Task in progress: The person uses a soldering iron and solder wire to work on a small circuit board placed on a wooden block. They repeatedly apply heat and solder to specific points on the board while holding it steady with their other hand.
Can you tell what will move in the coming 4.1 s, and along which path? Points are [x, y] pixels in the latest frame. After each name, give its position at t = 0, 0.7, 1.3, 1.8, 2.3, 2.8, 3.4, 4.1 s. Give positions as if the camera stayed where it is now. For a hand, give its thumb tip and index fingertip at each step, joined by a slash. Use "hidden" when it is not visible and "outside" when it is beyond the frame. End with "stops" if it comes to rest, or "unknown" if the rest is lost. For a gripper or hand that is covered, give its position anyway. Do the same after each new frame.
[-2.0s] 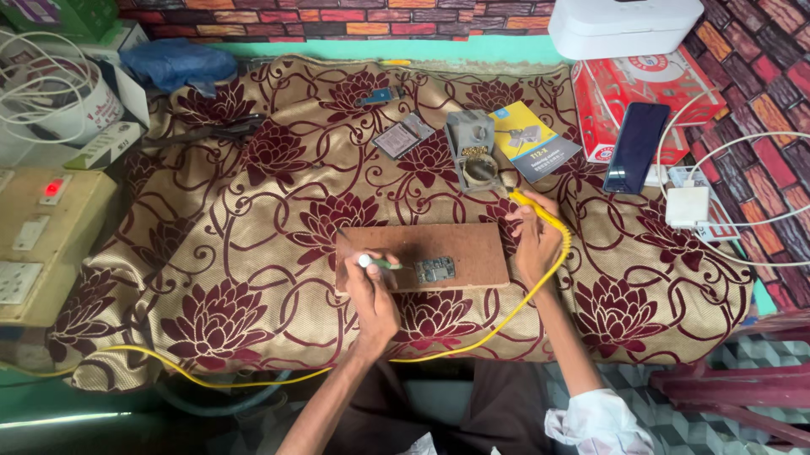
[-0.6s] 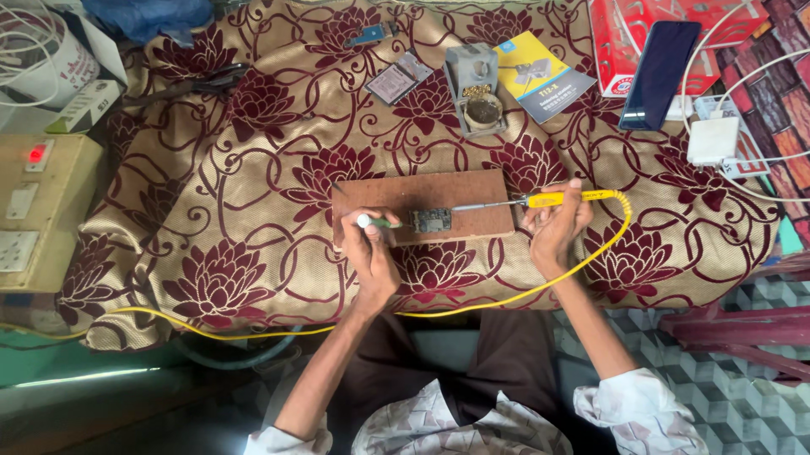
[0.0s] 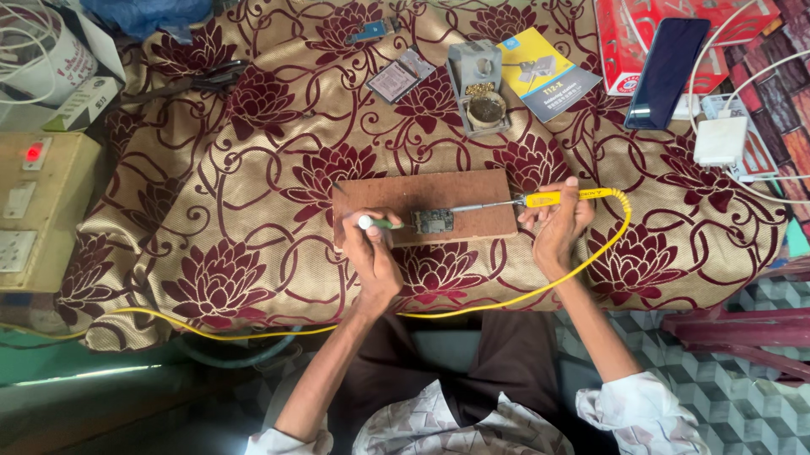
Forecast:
yellow soldering iron: [533, 200] [530, 201] [534, 198] [567, 176] [548, 128] [555, 229] [541, 231] [538, 227]
green screwdriver with white cap: [381, 224] [381, 224] [384, 224] [385, 222] [369, 233] [370, 245] [375, 243] [381, 237]
left hand: [371, 224]/[382, 218] [373, 222]/[380, 217] [375, 223]/[384, 217] [378, 222]/[383, 218] [360, 233]/[369, 226] [358, 245]/[369, 238] [365, 244]/[372, 236] [370, 237]/[378, 233]
right hand: [574, 181]/[543, 193] [571, 180]/[541, 193] [575, 180]/[544, 192] [616, 170]/[581, 170] [559, 118]/[552, 110] [592, 224]/[565, 217] [574, 218]/[552, 221] [568, 220]/[546, 221]

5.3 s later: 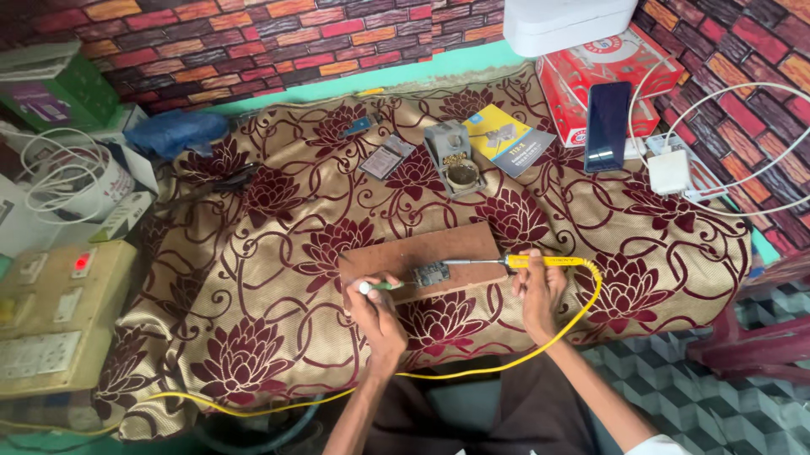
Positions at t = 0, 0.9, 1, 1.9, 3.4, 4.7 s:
yellow soldering iron: [514, 262] [491, 196] [496, 193] [515, 260] stops
right hand: [534, 249]/[520, 255] [501, 189]/[496, 180] [504, 187]/[499, 178] [541, 248]/[521, 247] [544, 247]/[526, 253] [543, 247]/[528, 253]

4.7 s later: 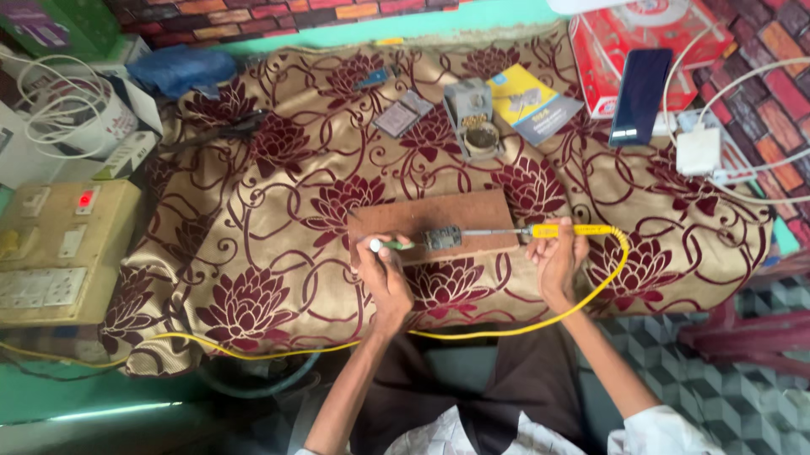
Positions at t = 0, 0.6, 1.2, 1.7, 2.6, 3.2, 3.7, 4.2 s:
yellow soldering iron: [539, 231] [532, 230] [540, 217] [533, 223] [526, 232] [529, 232] [525, 228] [484, 237]
right hand: [567, 216]/[550, 221] [560, 215]/[543, 219] [575, 216]/[553, 210] [567, 216]/[545, 216] [557, 223]/[541, 227] [561, 224]/[545, 227] [559, 232]/[540, 222] [509, 233]/[499, 231]

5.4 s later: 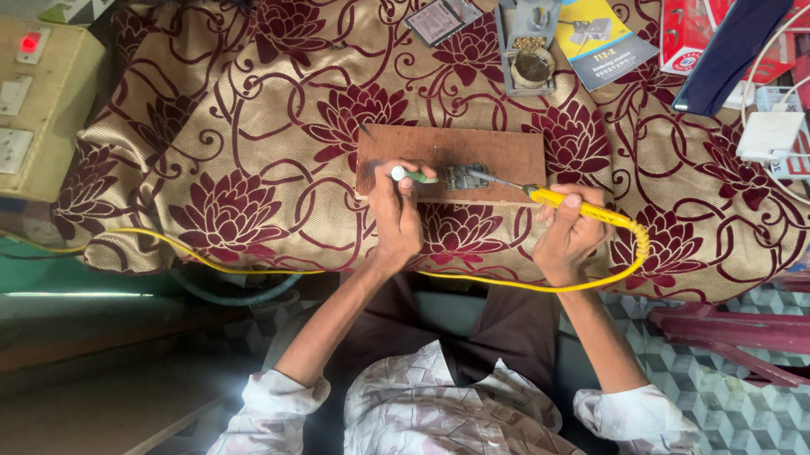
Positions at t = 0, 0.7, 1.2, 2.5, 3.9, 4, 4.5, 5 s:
yellow soldering iron: [539, 195] [542, 195] [538, 191] [535, 191] [536, 180] [536, 177] [530, 144] [527, 127]
right hand: [570, 194]/[558, 190] [572, 192]/[559, 189] [568, 189]/[555, 187] [565, 188]/[552, 187] [569, 171]/[550, 174] [568, 168]/[550, 173] [549, 123]/[546, 145] [545, 95]/[546, 114]

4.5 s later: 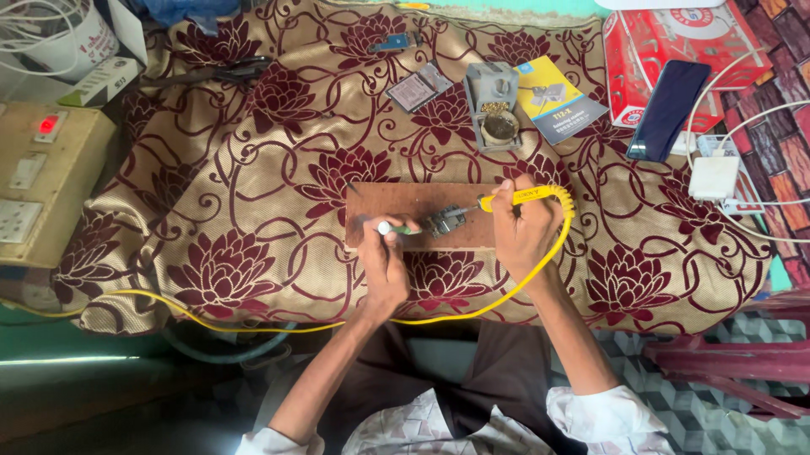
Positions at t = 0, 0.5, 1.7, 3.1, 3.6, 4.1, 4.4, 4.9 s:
yellow soldering iron: [490, 202] [486, 188] [559, 174] [590, 247] [592, 267] [574, 270] [581, 266] [559, 255]
green screwdriver with white cap: [400, 230] [397, 232] [409, 254] [453, 248] [460, 242] [457, 249] [432, 243] [416, 242]
small circuit board: [445, 221] [438, 226] [462, 244] [462, 244] [514, 246] [495, 251] [479, 251] [465, 245]
left hand: [389, 229]/[398, 225] [386, 230]/[394, 226] [396, 258]/[399, 247] [441, 260]/[444, 244] [441, 250]/[452, 235] [441, 249]/[451, 240] [422, 244]/[428, 234] [402, 243]/[411, 233]
right hand: [503, 185]/[503, 202] [498, 163]/[501, 177] [572, 169]/[570, 160] [629, 256]/[602, 246] [629, 272]/[606, 267] [614, 271]/[588, 271] [624, 266]/[587, 264] [603, 247]/[570, 245]

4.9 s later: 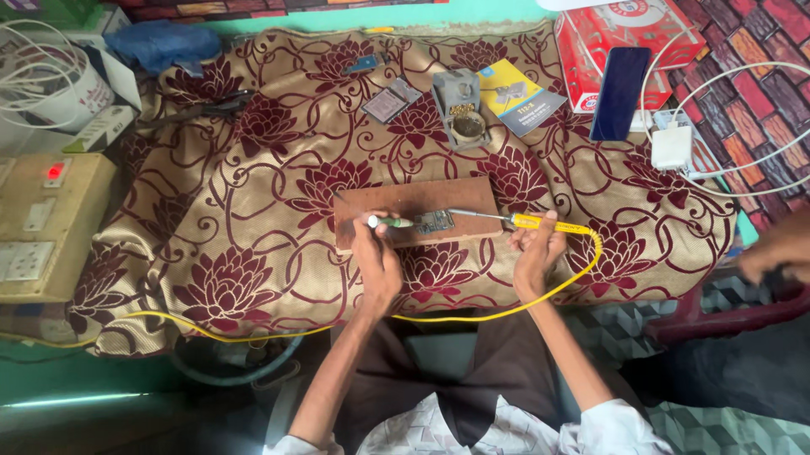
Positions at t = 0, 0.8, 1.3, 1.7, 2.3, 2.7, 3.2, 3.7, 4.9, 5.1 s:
yellow soldering iron: [520, 221] [517, 222] [518, 218] [517, 218] [516, 215] [517, 199] [519, 204] [508, 206] [493, 206] [494, 206]
green screwdriver with white cap: [390, 222] [382, 224] [378, 227] [378, 227] [380, 221] [380, 222] [385, 224] [384, 225] [373, 226] [377, 226]
left hand: [377, 225]/[384, 215] [369, 229]/[375, 218] [365, 240]/[372, 220] [365, 240]/[370, 221] [369, 234]/[374, 216] [368, 230]/[372, 216] [372, 234]/[377, 218] [370, 235]/[374, 220] [359, 237]/[364, 222] [365, 240]/[369, 219]
right hand: [555, 207]/[530, 212] [548, 205]/[526, 213] [554, 204]/[534, 213] [554, 201]/[534, 211] [545, 199]/[530, 212] [549, 185]/[536, 198] [548, 186]/[534, 198] [534, 188]/[521, 203] [512, 185]/[510, 203] [511, 186]/[512, 200]

